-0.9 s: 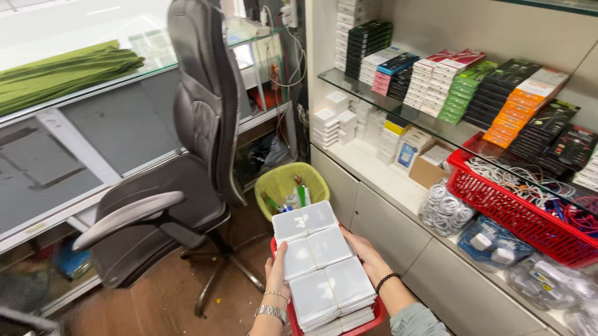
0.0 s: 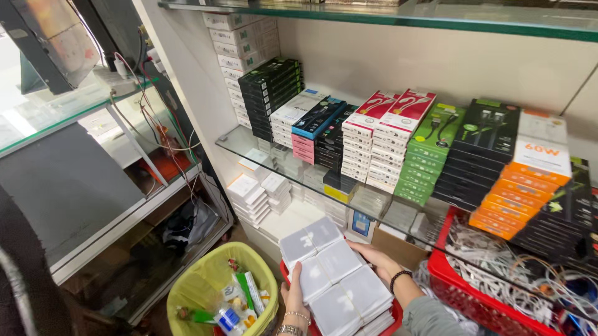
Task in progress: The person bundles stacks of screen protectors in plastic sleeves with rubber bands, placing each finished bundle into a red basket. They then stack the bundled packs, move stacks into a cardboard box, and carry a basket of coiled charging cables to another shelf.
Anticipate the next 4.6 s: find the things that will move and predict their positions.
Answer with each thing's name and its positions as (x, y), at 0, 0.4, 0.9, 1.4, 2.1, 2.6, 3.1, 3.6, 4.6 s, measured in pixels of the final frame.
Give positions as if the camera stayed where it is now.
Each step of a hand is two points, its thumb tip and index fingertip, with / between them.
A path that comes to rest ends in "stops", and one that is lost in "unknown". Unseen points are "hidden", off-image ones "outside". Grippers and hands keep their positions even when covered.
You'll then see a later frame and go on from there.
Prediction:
small red basket of bundled screen protectors: (336, 280) (337, 263) (345, 257) (348, 255) stops
large red basket of coiled charging cables: (523, 280) (523, 280) (523, 280) (523, 280) (557, 313) (538, 302) (542, 333) outside outside
left hand: (300, 266)/(285, 283) (312, 249)/(292, 274) (320, 248)/(329, 256) (327, 261)/(302, 280) (496, 310)/(469, 300) (489, 293)/(433, 289) (478, 333)/(428, 300) outside outside
right hand: (347, 242)/(343, 248) (349, 223)/(345, 233) (401, 270)/(396, 271) (391, 267)/(402, 264) outside outside outside outside outside

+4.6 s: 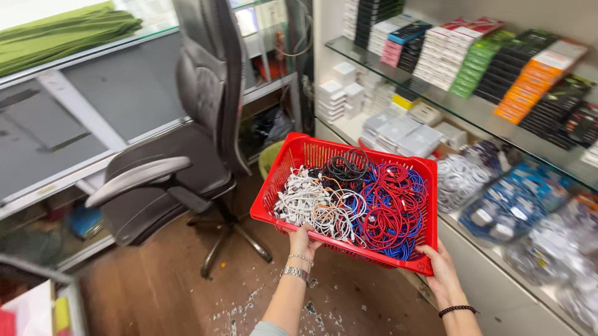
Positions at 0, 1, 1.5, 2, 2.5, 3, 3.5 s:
large red basket of coiled charging cables: (348, 201) outside outside outside outside outside outside
left hand: (313, 227)/(308, 222) outside outside outside outside outside outside
right hand: (418, 247)/(421, 228) (207, 278)/(195, 267) outside outside outside outside outside

